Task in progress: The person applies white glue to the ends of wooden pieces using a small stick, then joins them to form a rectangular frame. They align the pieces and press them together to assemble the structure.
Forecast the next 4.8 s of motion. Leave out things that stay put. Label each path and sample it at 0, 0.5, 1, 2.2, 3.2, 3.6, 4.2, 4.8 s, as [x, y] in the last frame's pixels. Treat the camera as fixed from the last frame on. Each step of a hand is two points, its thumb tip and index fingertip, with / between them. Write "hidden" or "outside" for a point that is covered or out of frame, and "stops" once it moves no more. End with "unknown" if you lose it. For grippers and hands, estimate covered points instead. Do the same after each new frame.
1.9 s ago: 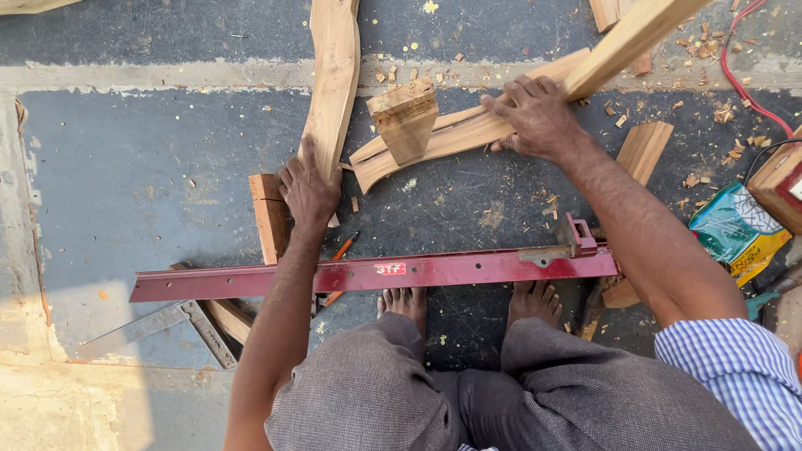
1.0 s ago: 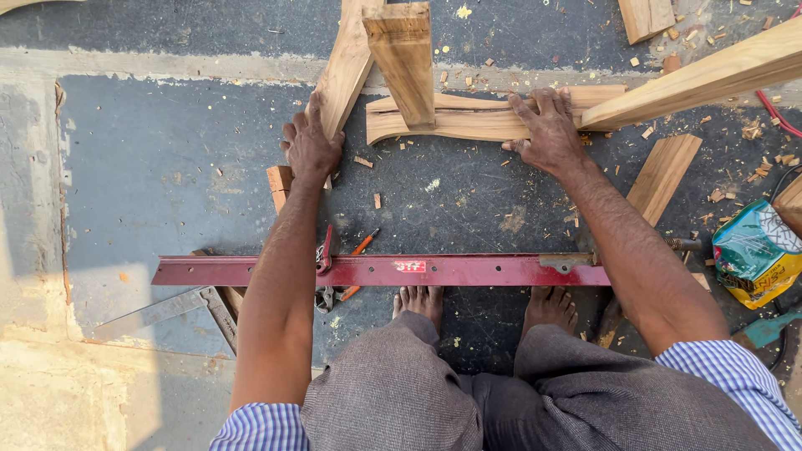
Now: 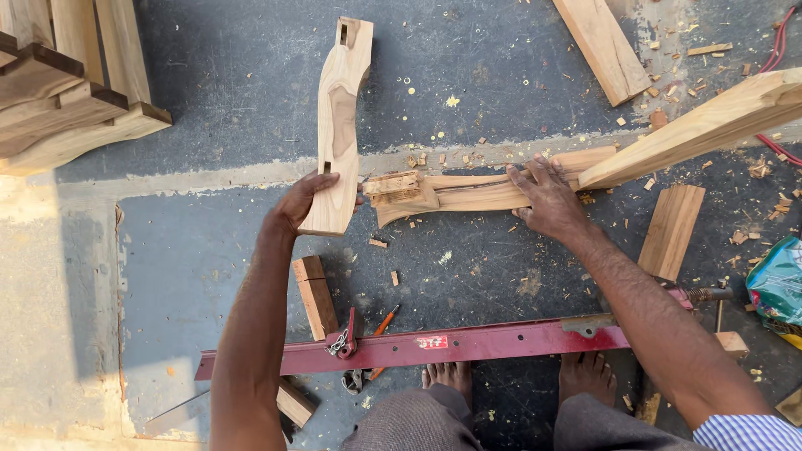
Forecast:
curved wooden piece with two open mortises: [338, 123] [417, 107] [479, 115] [415, 123] stops
curved wooden piece with attached rail: [491, 192] [487, 200] [480, 204] [452, 198] stops
straight wooden rail with tenons: [695, 130] [695, 130] [695, 130] [630, 166] [540, 114] [622, 112] [736, 94] [655, 64]
left hand: [340, 165]/[358, 164] [369, 142]/[370, 121] [408, 125]/[409, 122] [579, 183]/[583, 79] [562, 64]/[569, 54] [608, 22]/[643, 22] [746, 1]/outside outside
right hand: [512, 214]/[507, 164] [508, 224]/[504, 176] [496, 231]/[495, 187] outside outside outside outside outside

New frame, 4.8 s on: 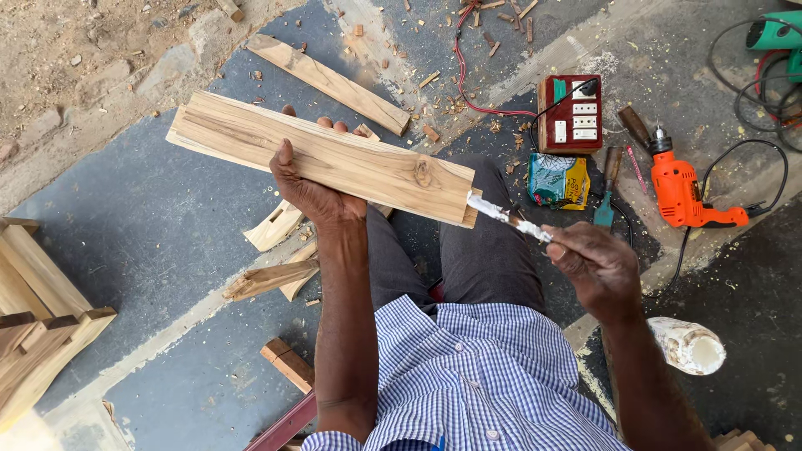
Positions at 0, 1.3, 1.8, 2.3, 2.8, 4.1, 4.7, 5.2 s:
straight wooden rail with tenons: [323, 158] [356, 177] [348, 173] [358, 177] [372, 183] [308, 165] [360, 147] [396, 134]
small glue stick: [514, 222] [478, 180] [466, 216] [450, 189] [445, 165] [700, 385] [667, 408] [598, 232]
left hand: [285, 146]/[291, 110] [291, 168]/[319, 146] [288, 165]/[314, 140] [306, 159]/[336, 138] [320, 162]/[346, 144] [326, 112]/[348, 99] [368, 138]/[396, 107] [391, 105]/[414, 92]
right hand: [555, 253]/[551, 234] [506, 227]/[504, 204] [494, 250]/[488, 234] [486, 220]/[488, 196] [479, 205]/[484, 184] [701, 393]/[692, 387] [661, 424]/[661, 428] [636, 269]/[622, 259]

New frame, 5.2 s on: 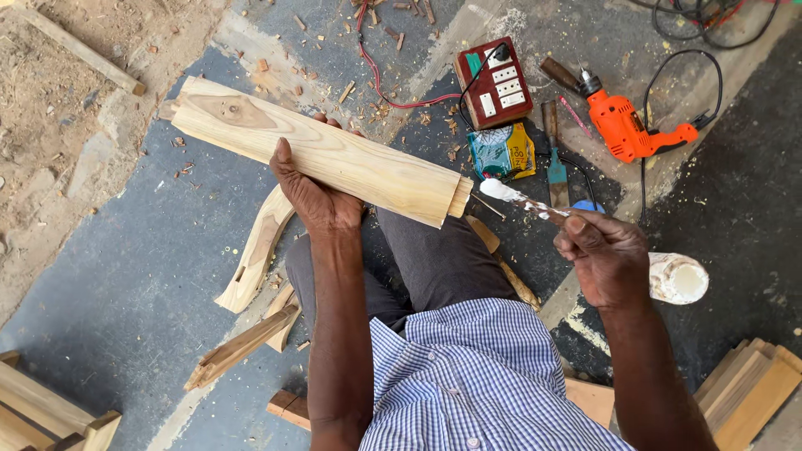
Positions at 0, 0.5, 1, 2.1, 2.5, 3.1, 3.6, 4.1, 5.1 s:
straight wooden rail with tenons: [323, 152] [321, 150] [344, 166] [351, 163] [337, 173] [340, 181] [262, 152] [324, 187] [349, 203]
small glue stick: [526, 203] [507, 217] [520, 201] [532, 153] [499, 208] [473, 240] [520, 183] [450, 97] [448, 101]
left hand: [278, 143]/[306, 117] [281, 141]/[302, 117] [290, 158]/[310, 139] [293, 162]/[313, 145] [270, 147]/[315, 123] [278, 155]/[321, 137] [249, 158]/[281, 128] [314, 219]/[317, 198] [340, 227]/[340, 198]
right hand: [580, 225]/[566, 217] [551, 239]/[547, 223] [568, 233]/[557, 216] [534, 203]/[546, 188] [547, 217]/[531, 206] [529, 240]/[515, 224] [560, 204]/[535, 209] [509, 143]/[513, 111] [510, 134]/[505, 118]

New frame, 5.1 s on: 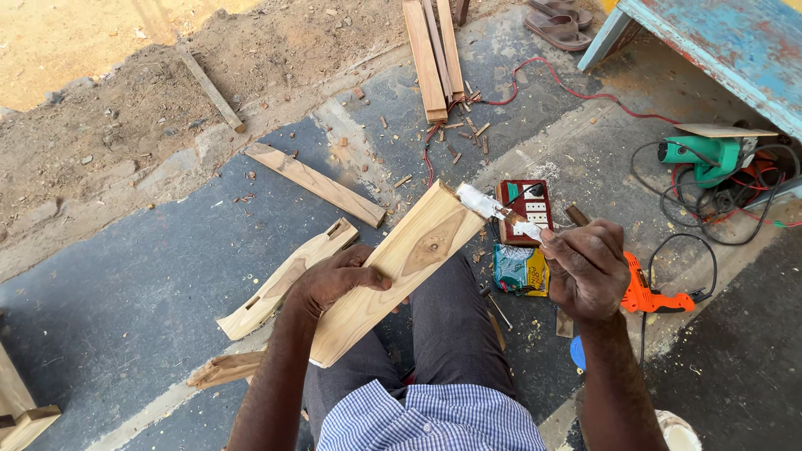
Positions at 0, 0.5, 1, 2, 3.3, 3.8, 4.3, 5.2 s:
straight wooden rail with tenons: [395, 272] [402, 260] [425, 233] [427, 241] hidden hidden [415, 199] [398, 248]
small glue stick: [504, 214] [543, 215] [498, 237] [491, 266] [634, 390] outside outside [562, 274]
left hand: [384, 287]/[385, 267] [393, 284]/[394, 267] [396, 277]/[407, 223] [395, 284]/[407, 233] unknown
right hand: [544, 250]/[544, 237] [569, 257]/[578, 235] [533, 281]/[530, 260] [531, 305]/[525, 295] [630, 435]/[640, 418] outside outside [600, 314]/[598, 297]

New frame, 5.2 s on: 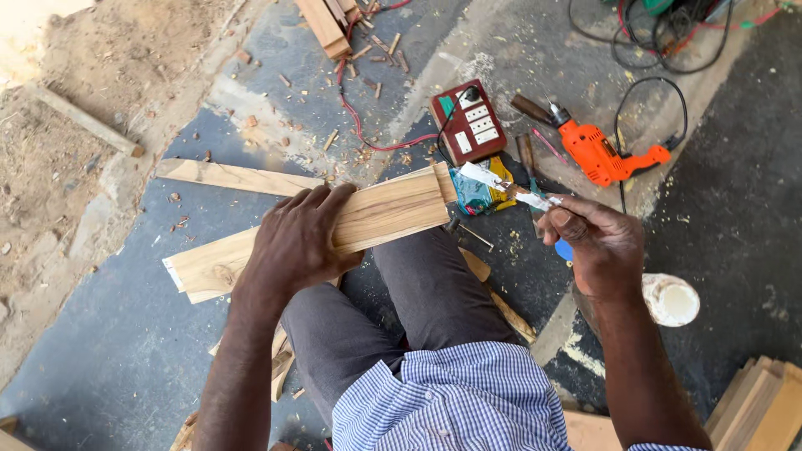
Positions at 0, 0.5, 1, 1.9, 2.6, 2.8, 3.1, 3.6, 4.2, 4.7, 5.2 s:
straight wooden rail with tenons: [313, 233] [304, 233] [305, 237] [312, 239] [359, 244] [358, 247] [356, 249] [354, 251] [346, 229] [304, 170] [190, 172]
small glue stick: [508, 188] [474, 181] [470, 176] [473, 178] [484, 174] [471, 215] [488, 215] [482, 212] [460, 238] hidden hidden
left hand: [355, 262]/[353, 184] [353, 257]/[344, 186] [355, 258]/[341, 188] [351, 265]/[338, 189] [332, 301]/[350, 212] [331, 302]/[345, 212] [330, 305]/[347, 216] [327, 306]/[350, 222] [329, 289]/[327, 207] [313, 230]/[279, 146] [200, 169]/[176, 170]
right hand: [558, 220]/[552, 200] [509, 225]/[507, 207] [501, 222]/[494, 208] [508, 216]/[507, 201] [524, 223]/[528, 202] [510, 243]/[513, 224] [545, 232]/[532, 221] [524, 254]/[519, 236] [496, 283]/[498, 268] unknown

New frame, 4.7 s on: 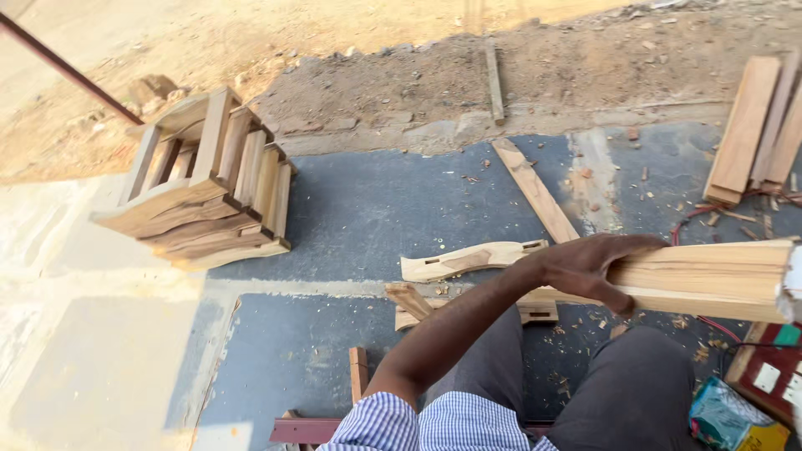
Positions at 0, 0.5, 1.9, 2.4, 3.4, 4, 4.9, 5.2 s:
straight wooden rail with tenons: [670, 276] [582, 197] [569, 270] [584, 294] [641, 273] [656, 246] [569, 282] [559, 283]
left hand: [626, 313]/[666, 244] [598, 203]/[570, 186] [538, 228]/[561, 229] [560, 257]/[584, 255] [591, 302]/[610, 303] [600, 281]/[612, 287] [577, 303]/[571, 276] [569, 301]/[560, 272]

